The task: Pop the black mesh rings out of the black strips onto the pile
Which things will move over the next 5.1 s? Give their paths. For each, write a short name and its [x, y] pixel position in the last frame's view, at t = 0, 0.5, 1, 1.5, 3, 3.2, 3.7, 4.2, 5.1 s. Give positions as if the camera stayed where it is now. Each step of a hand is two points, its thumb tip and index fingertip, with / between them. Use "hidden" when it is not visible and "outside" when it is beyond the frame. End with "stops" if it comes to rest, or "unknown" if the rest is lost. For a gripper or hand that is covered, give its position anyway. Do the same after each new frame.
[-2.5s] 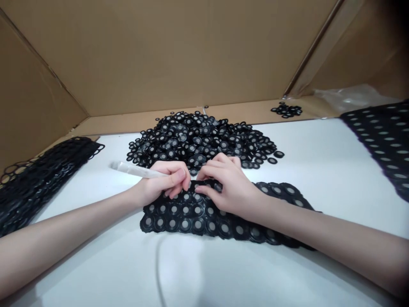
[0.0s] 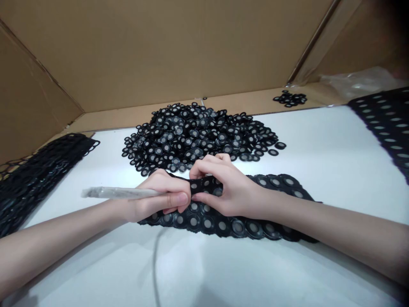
white-wrapped pen-like tool: [135, 194] [128, 201] [119, 211] [126, 208] [123, 224] [128, 217] [134, 206] [127, 195] [125, 179]
left hand: [192, 196]/[179, 216] [186, 195]/[183, 213] [181, 210]/[178, 232] [189, 209]/[175, 234] [190, 220]/[180, 247] [191, 223]/[177, 249] [188, 218]/[173, 244] [180, 207]/[165, 232] [169, 171]/[169, 188]
right hand: [197, 195]/[196, 185] [196, 207]/[194, 185] [196, 212]/[193, 182] [197, 212]/[191, 185] [196, 225]/[172, 163] [197, 226]/[169, 169] [196, 228]/[171, 169] [194, 191]/[183, 179] [186, 188]/[188, 185]

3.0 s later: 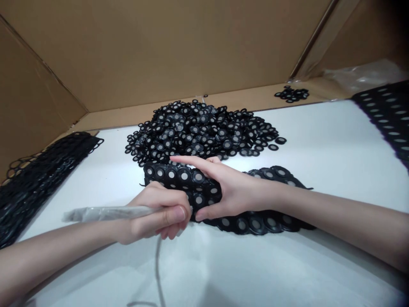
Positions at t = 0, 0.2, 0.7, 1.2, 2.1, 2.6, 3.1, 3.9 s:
white-wrapped pen-like tool: [127, 212] [132, 206] [137, 197] [131, 186] [128, 172] [125, 173] [127, 181] [130, 181]
left hand: [189, 209]/[180, 235] [190, 212]/[178, 237] [188, 207]/[173, 232] [180, 196]/[166, 221] [170, 165]/[170, 181] [166, 169]/[166, 186] [176, 180]/[166, 199] [177, 181]/[165, 199]
right hand: [196, 216]/[172, 158] [197, 217]/[170, 163] [196, 219]/[172, 164] [194, 185]/[183, 174] [187, 182]/[189, 179] stops

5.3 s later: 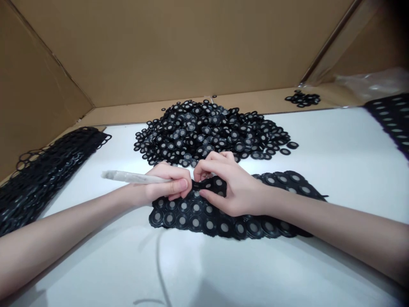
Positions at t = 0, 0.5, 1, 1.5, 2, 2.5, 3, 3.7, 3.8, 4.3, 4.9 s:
white-wrapped pen-like tool: [146, 179] [135, 185] [136, 192] [144, 189] [141, 189] [132, 208] [138, 203] [139, 209] [136, 211] [129, 210] [130, 218]
left hand: [193, 182]/[183, 200] [184, 176]/[181, 194] [190, 190]/[183, 209] [195, 194]/[180, 214] [194, 191]/[184, 209] [188, 204]/[180, 225] [195, 205]/[181, 228] [196, 210]/[183, 232] [194, 210]/[182, 230] [188, 213]/[178, 237] [191, 220]/[181, 241]
right hand: [206, 192]/[200, 184] [195, 199]/[203, 188] [198, 198]/[211, 192] [199, 197]/[209, 193] [192, 213]/[204, 190] [196, 215]/[215, 194] [197, 217]/[214, 197] [195, 220]/[211, 197] [198, 228]/[211, 198] [196, 224]/[209, 198] [198, 217]/[201, 192]

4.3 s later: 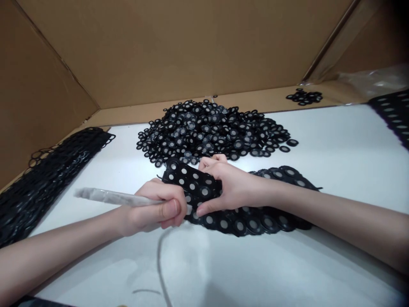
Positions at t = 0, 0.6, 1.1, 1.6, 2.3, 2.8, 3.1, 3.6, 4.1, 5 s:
white-wrapped pen-like tool: [132, 200] [132, 208] [134, 201] [142, 197] [145, 196] [146, 195] [146, 196] [145, 190] [123, 168] [134, 187]
left hand: [186, 203]/[177, 227] [188, 209]/[180, 231] [187, 204]/[177, 227] [196, 207]/[178, 228] [196, 211]/[174, 231] [196, 216]/[173, 234] [197, 218]/[171, 238] [189, 205]/[167, 229] [170, 167]/[162, 189] [176, 177]/[173, 195]
right hand: [196, 218]/[208, 194] [197, 210]/[201, 188] [196, 212]/[201, 189] [196, 213]/[204, 191] [195, 211]/[201, 190] [194, 212]/[200, 190] [196, 213]/[199, 190] [196, 215]/[201, 188] [189, 184]/[182, 177] [187, 181]/[191, 184]

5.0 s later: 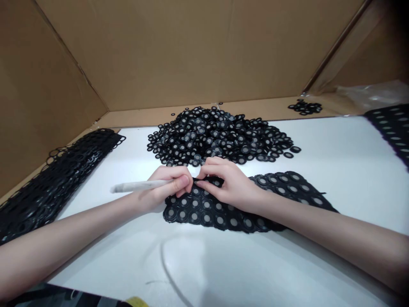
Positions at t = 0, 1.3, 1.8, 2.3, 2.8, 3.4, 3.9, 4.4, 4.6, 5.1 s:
white-wrapped pen-like tool: [151, 185] [146, 195] [151, 191] [144, 195] [144, 204] [146, 197] [146, 199] [138, 208] [137, 208] [136, 214]
left hand: [191, 177]/[187, 194] [193, 187]/[182, 207] [197, 195]/[179, 214] [192, 189]/[181, 208] [195, 200]/[182, 219] [195, 207]/[176, 224] [194, 206]/[178, 225] [192, 214]/[176, 235] [192, 215]/[176, 236] [192, 217]/[180, 236]
right hand: [198, 182]/[202, 185] [196, 194]/[200, 186] [196, 194]/[199, 187] [195, 204]/[199, 185] [196, 205]/[200, 185] [197, 208]/[205, 194] [196, 208]/[195, 184] [199, 220]/[208, 210] [198, 219]/[198, 202] [200, 225]/[204, 208]

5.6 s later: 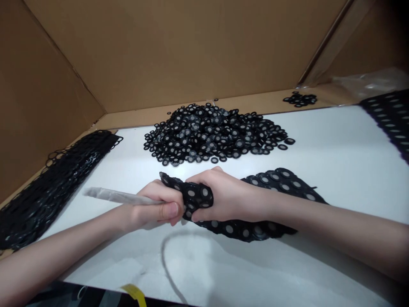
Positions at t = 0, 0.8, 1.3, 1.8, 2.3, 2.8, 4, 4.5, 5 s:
white-wrapped pen-like tool: [133, 200] [122, 219] [130, 203] [134, 209] [137, 184] [154, 170] [155, 182] [156, 186] [142, 188]
black strip of mesh rings: [243, 206] [242, 209] [244, 208] [243, 209] [256, 206] [256, 205] [252, 205] stops
left hand: [184, 206]/[170, 229] [179, 227]/[159, 241] [177, 217]/[157, 234] [179, 224]/[162, 242] [177, 194]/[162, 216] [191, 167]/[187, 183] [197, 177]/[189, 195] [198, 184]/[189, 202] [187, 187]/[177, 207]
right hand: [195, 218]/[196, 208] [195, 218]/[200, 211] [195, 218]/[198, 211] [194, 218]/[200, 207] [219, 222]/[217, 198] [203, 178]/[210, 179] [205, 180]/[211, 180] [202, 187]/[206, 183] [201, 195]/[213, 188]

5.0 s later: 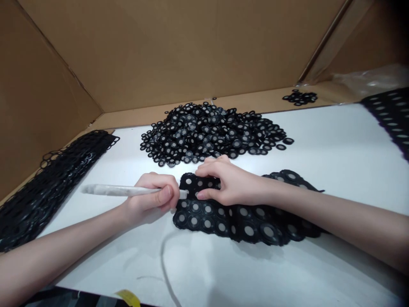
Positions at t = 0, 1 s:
white-wrapped pen-like tool: [134, 191] [147, 188]
left hand: [180, 190]/[171, 210] [192, 196]/[177, 216]

